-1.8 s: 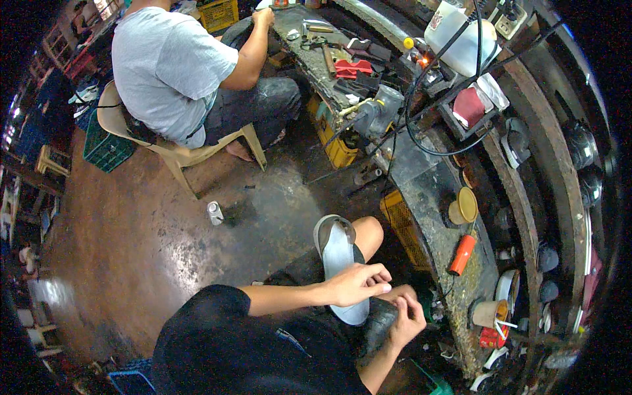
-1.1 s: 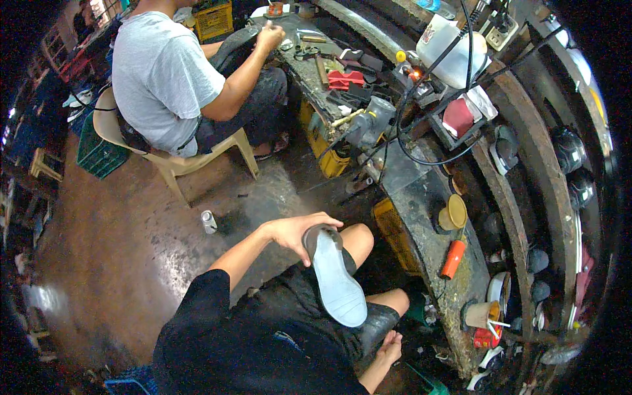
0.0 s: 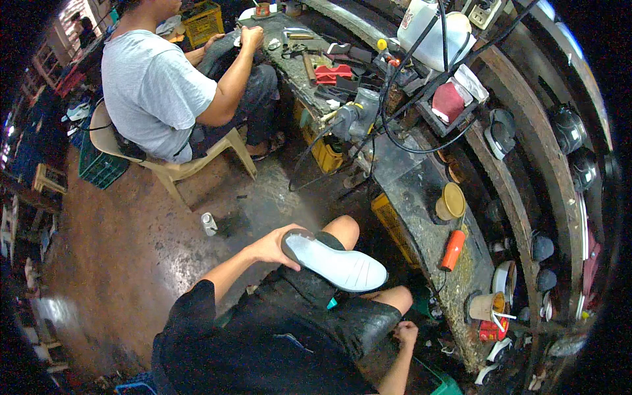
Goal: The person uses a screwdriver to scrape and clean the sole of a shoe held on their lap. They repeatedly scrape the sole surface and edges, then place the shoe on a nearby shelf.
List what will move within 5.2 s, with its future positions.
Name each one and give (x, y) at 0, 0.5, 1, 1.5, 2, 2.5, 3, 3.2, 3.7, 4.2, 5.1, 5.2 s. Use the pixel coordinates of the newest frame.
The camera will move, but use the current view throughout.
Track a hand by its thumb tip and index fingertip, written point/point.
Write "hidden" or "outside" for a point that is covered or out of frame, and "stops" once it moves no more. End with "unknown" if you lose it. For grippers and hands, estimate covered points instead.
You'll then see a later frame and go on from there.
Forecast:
grey shoe with white sole: (334, 262) (337, 263) (338, 262) (337, 262) (337, 260) (465, 279) (504, 250) (524, 198) (521, 198) (522, 175) stops
left hand: (298, 271)/(311, 234) (299, 270)/(309, 235) (300, 272)/(310, 235) (300, 272)/(310, 236) (301, 266)/(306, 226) (408, 316)/(410, 256) (373, 292)/(366, 285) (371, 282)/(361, 285) (370, 281)/(364, 287) (373, 277)/(368, 281) (377, 275)/(373, 279) (377, 274)/(373, 278)
right hand: (400, 326)/(399, 323) (426, 317)/(426, 312) (447, 307)/(442, 302) (426, 308)/(413, 308) (384, 319)/(399, 320) (431, 312)/(423, 266) (507, 281)/(490, 246) (537, 225)/(521, 198) (515, 225)/(525, 231) (516, 183)/(528, 202) (516, 180)/(528, 192) (512, 182)/(526, 192)

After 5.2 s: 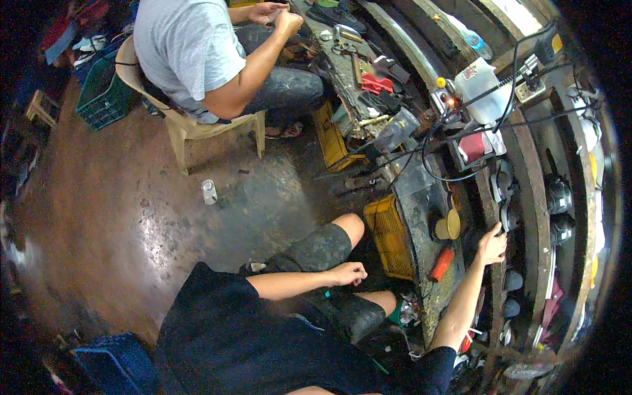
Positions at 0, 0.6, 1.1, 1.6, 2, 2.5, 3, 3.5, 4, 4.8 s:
right hand: (498, 222)/(507, 233) (484, 234)/(505, 234) stops

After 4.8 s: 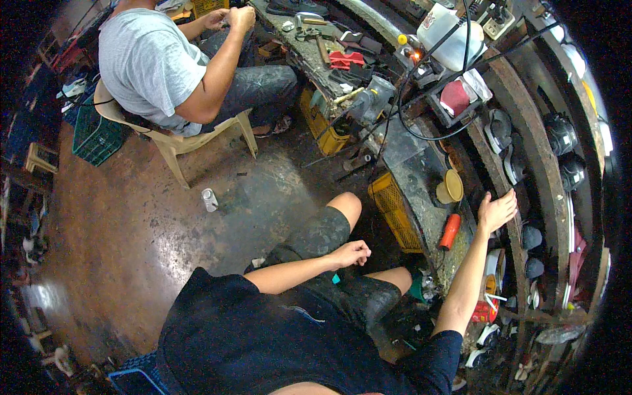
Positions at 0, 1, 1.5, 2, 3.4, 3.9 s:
dark navy shoe: (531, 237) (531, 237) (531, 237) (531, 237) (523, 259) (507, 269)
left hand: (370, 251)/(367, 255) (370, 251)/(368, 255) (369, 252)/(368, 256) (369, 263)/(358, 265) (360, 253)/(359, 258) (369, 233)/(375, 241)

